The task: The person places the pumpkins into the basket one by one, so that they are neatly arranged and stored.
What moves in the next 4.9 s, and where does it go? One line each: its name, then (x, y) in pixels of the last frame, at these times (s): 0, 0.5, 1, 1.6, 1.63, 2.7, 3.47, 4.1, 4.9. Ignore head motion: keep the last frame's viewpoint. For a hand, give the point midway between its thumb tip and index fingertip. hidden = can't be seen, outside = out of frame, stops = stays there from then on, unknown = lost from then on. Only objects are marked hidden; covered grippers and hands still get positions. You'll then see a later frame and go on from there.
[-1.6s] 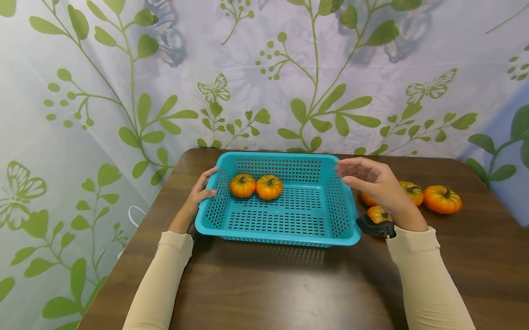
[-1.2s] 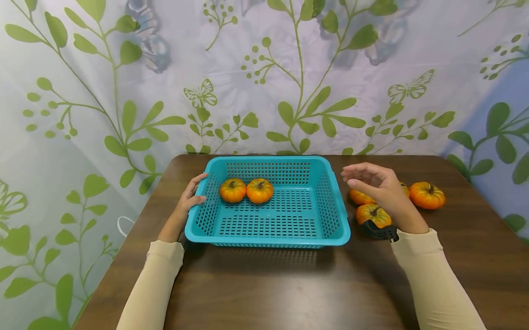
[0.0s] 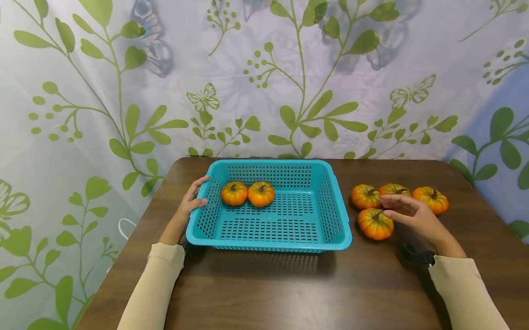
small orange pumpkin: (375, 224) (375, 224) (374, 222) (375, 222) (375, 222) (376, 218) (372, 204) (355, 195) (332, 194)
right hand: (388, 206) (388, 214) (385, 219) (385, 220) (385, 220) (387, 215) (383, 199) (369, 191) (348, 190)

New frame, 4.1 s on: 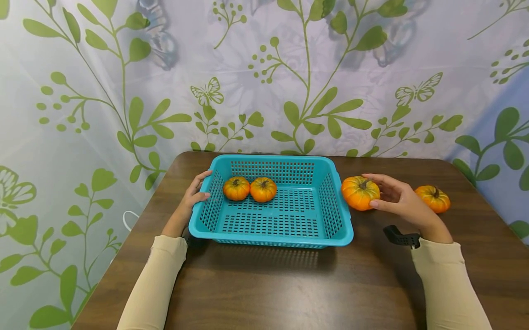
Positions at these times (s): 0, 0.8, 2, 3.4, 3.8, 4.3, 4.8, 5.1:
small orange pumpkin: (360, 192) (339, 191) (316, 186) (295, 184) (292, 185) (291, 189) stops
right hand: (372, 189) (350, 188) (324, 184) (300, 180) (299, 182) (297, 185) stops

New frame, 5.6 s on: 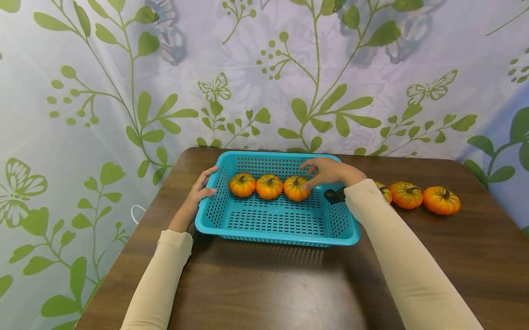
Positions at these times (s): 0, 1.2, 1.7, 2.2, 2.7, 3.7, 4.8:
right hand: (305, 179) (335, 170) (355, 170) (385, 167) (417, 167) (467, 186) (456, 199)

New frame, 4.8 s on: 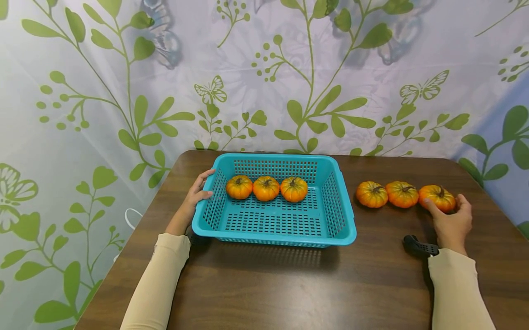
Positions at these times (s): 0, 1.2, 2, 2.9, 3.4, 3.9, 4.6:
small orange pumpkin: (436, 198) (445, 197) (441, 185) (425, 171) (411, 167) (391, 168) (369, 173)
right hand: (451, 197) (458, 196) (453, 183) (434, 169) (420, 166) (402, 168) (378, 173)

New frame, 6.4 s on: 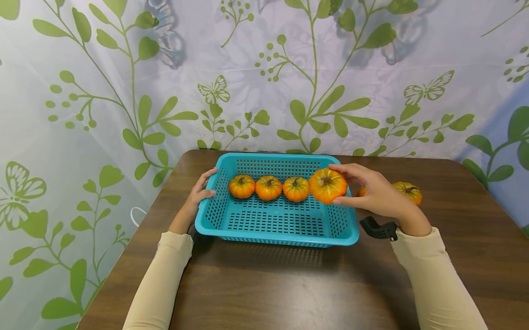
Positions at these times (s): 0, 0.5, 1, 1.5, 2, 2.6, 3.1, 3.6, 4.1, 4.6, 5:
small orange pumpkin: (328, 186) (315, 187) (299, 187) (286, 191) (278, 193) (266, 198) (257, 205) (251, 213) (245, 215) (239, 211) (236, 210)
right hand: (337, 185) (324, 185) (308, 183) (294, 188) (284, 189) (272, 194) (262, 201) (255, 209) (250, 211) (244, 207) (242, 206)

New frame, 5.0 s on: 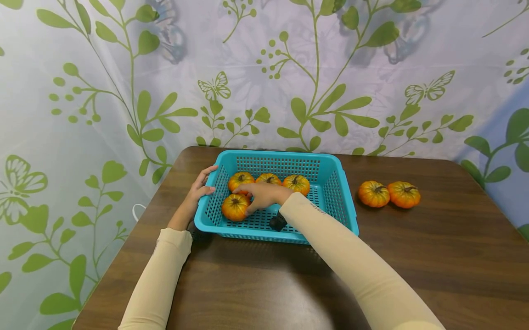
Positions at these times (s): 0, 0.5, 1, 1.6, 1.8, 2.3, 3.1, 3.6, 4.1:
right hand: (242, 203) (242, 200) (250, 198) (260, 195) (265, 192) (274, 183) (302, 164) (329, 163) (357, 165)

